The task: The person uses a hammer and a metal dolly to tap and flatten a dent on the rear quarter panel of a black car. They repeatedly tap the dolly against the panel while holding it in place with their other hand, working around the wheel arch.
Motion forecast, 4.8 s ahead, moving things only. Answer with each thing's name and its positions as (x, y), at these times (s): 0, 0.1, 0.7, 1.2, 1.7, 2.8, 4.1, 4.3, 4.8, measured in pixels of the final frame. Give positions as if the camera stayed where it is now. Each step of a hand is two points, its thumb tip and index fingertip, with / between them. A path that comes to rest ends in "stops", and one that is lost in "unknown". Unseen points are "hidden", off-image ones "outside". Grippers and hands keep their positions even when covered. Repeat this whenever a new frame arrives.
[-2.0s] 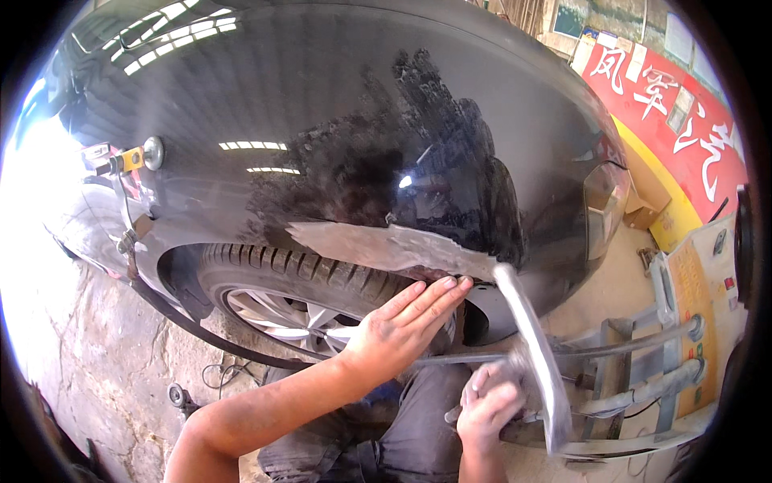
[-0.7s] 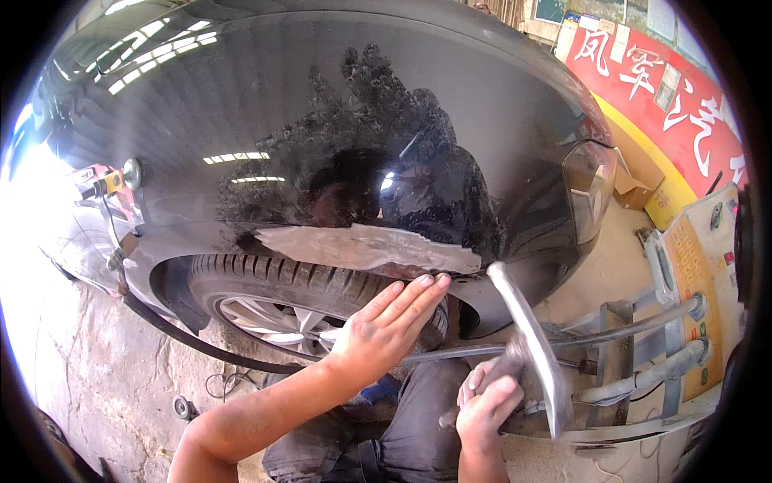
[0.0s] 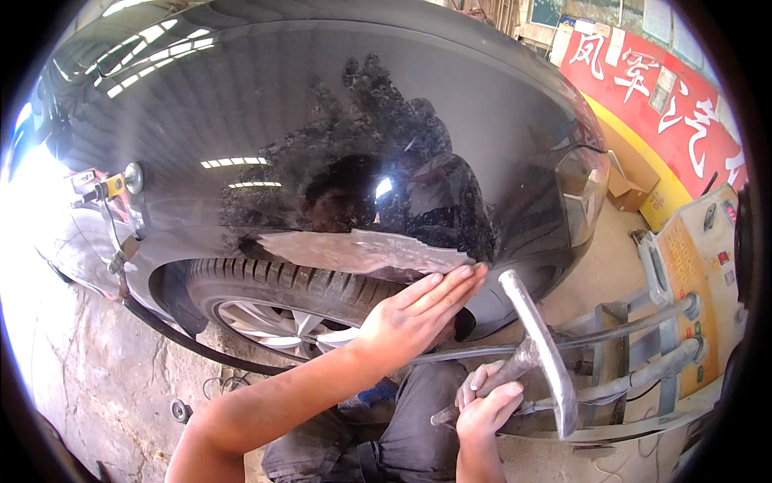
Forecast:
metal body hammer: (534, 348) (528, 351) (522, 347) (522, 331) (480, 299) (338, 404) (330, 398) (332, 399) (338, 375)
left hand: (442, 322)/(472, 277) (432, 327)/(464, 287) (427, 337)/(452, 297) (436, 279)/(410, 201) (399, 328)/(392, 282) (356, 416)/(361, 406) (341, 406)/(349, 396) (342, 407)/(348, 406) (383, 362)/(385, 366)
right hand: (517, 383)/(478, 378) (511, 381)/(475, 374) (508, 366)/(472, 372) (488, 374)/(473, 371) (461, 350)/(455, 358) (300, 274)/(270, 179) (284, 249)/(321, 127) (299, 289)/(341, 180) (364, 404)/(398, 346)

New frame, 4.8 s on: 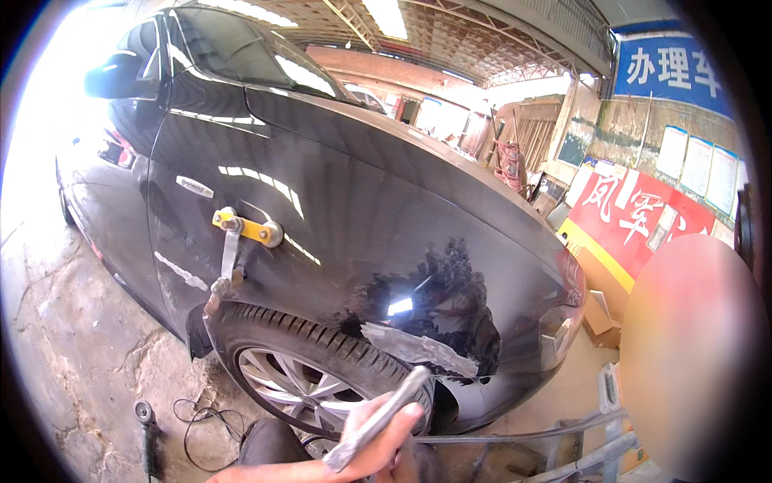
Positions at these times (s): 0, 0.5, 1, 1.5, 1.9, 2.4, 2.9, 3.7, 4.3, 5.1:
metal body hammer: (380, 420) (520, 369) (509, 368) (502, 357) (496, 361) (491, 378) (495, 372) (491, 369) (494, 360) (520, 362)
left hand: (419, 413)/(410, 421) (459, 352)/(463, 297) (408, 351)/(404, 290) (407, 351)/(404, 290) (409, 352)/(405, 290) (407, 352)/(405, 291) (406, 352)/(406, 291) (407, 353)/(405, 291) (404, 353)/(404, 290) (445, 396)/(454, 342)
right hand: (379, 449)/(413, 413) (509, 406)/(490, 406) (488, 396)/(483, 398) (490, 386)/(482, 398) (483, 385)/(480, 388) (471, 395)/(472, 392) (478, 394)/(478, 391) (492, 388)/(489, 381) (490, 374)/(485, 373) (500, 386)/(499, 386)

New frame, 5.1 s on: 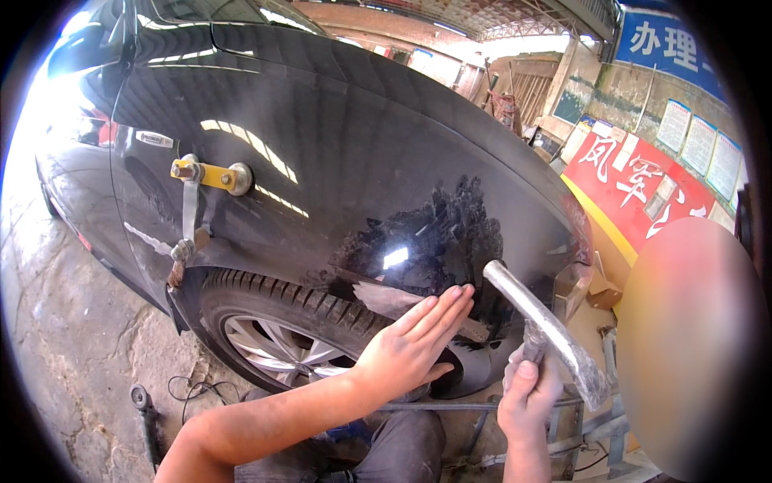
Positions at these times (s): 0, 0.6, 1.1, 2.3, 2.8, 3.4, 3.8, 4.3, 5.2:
metal body hammer: (540, 328) (527, 338) (526, 334) (518, 318) (499, 320) (459, 323) (502, 318) (518, 311) (519, 343)
left hand: (453, 364)/(464, 302) (438, 378)/(457, 322) (436, 378)/(455, 322) (433, 375)/(448, 320) (439, 358)/(434, 292) (426, 368)/(433, 314) (430, 369)/(435, 310) (426, 369)/(430, 308) (454, 364)/(459, 298)
right hand: (520, 357)/(514, 354) (509, 358)/(513, 347) (509, 352)/(505, 344) (511, 344)/(511, 340) (477, 335)/(488, 331) (450, 343)/(463, 343) (471, 328)/(479, 322) (499, 330)/(503, 310) (496, 355)/(499, 352)

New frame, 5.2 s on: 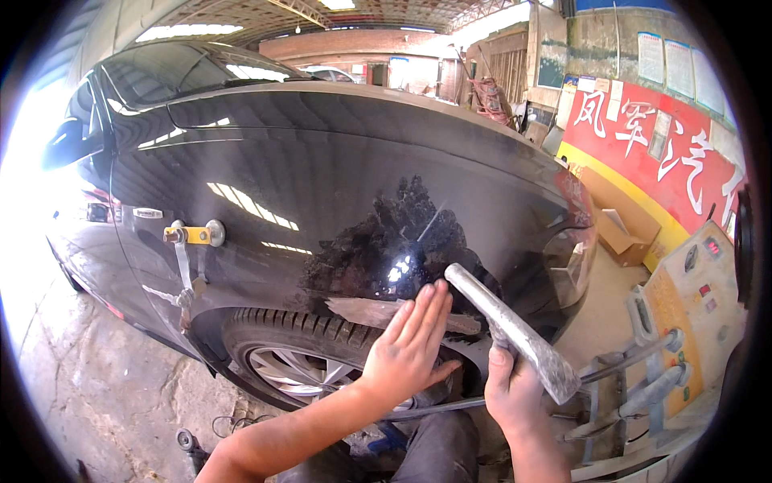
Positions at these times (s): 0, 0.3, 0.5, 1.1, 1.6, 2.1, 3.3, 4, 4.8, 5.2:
metal body hammer: (507, 328) (489, 327) (471, 316) (471, 326) (480, 311) (475, 312) (494, 332) (534, 353) (540, 384) (528, 371)
left hand: (455, 361)/(442, 295) (447, 371)/(444, 314) (445, 375)/(444, 322) (445, 375)/(444, 324) (447, 376)/(446, 317) (446, 375)/(443, 320) (452, 380)/(459, 330) (449, 352)/(443, 290) (453, 370)/(463, 326) (461, 355)/(464, 301)
right hand: (480, 345)/(489, 342) (458, 342)/(473, 338) (447, 336)/(466, 336) (442, 341)/(460, 338) (464, 329)/(470, 318) (461, 331)/(469, 324) (479, 348)/(490, 348) (518, 363)/(514, 358) (522, 408)/(498, 415) (507, 405)/(486, 415)

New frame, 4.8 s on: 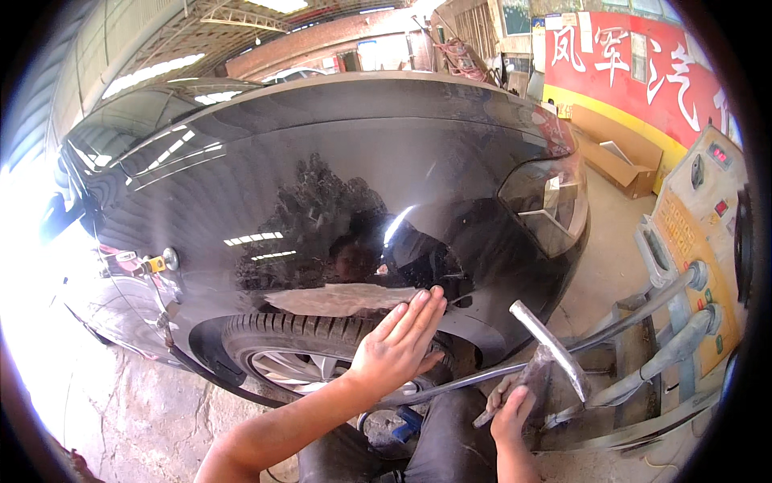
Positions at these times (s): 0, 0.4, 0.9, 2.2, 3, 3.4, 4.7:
metal body hammer: (545, 350) (525, 338) (542, 331) (499, 343) (502, 345) (493, 339) (479, 321)
left hand: (438, 349)/(434, 299) (441, 332)/(425, 273) (448, 316)/(427, 243) (397, 349)/(368, 286) (415, 338)/(383, 270) (417, 359)/(411, 304) (409, 371)/(406, 320)
right hand: (526, 382)/(503, 390) (503, 382)/(486, 393) (520, 378)/(495, 388) (488, 380)/(480, 385) (487, 383)/(487, 368) (475, 376)/(475, 369) (476, 368)/(474, 375)

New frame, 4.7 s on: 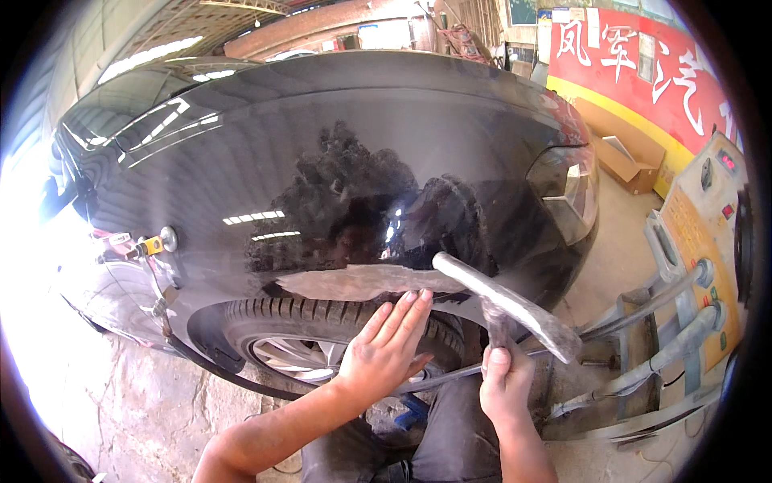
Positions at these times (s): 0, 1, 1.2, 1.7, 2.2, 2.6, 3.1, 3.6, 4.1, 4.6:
metal body hammer: (499, 307) (497, 305) (487, 296) (500, 315) (391, 401) (252, 449) (275, 477) outside hidden hidden
left hand: (425, 358)/(424, 305) (425, 353)/(430, 298) (424, 354)/(428, 301) (426, 356)/(427, 301) (415, 428)/(420, 373) (263, 446)/(269, 437) (278, 472)/(282, 476) outside outside outside
right hand: (499, 355)/(491, 362) (491, 351)/(484, 359) (494, 355)/(486, 360) (497, 354)/(487, 361) (417, 418)/(421, 405) (379, 306)/(421, 221) (349, 296)/(347, 197) (403, 292)/(435, 202) (296, 299)/(298, 196) (339, 329)/(357, 241)

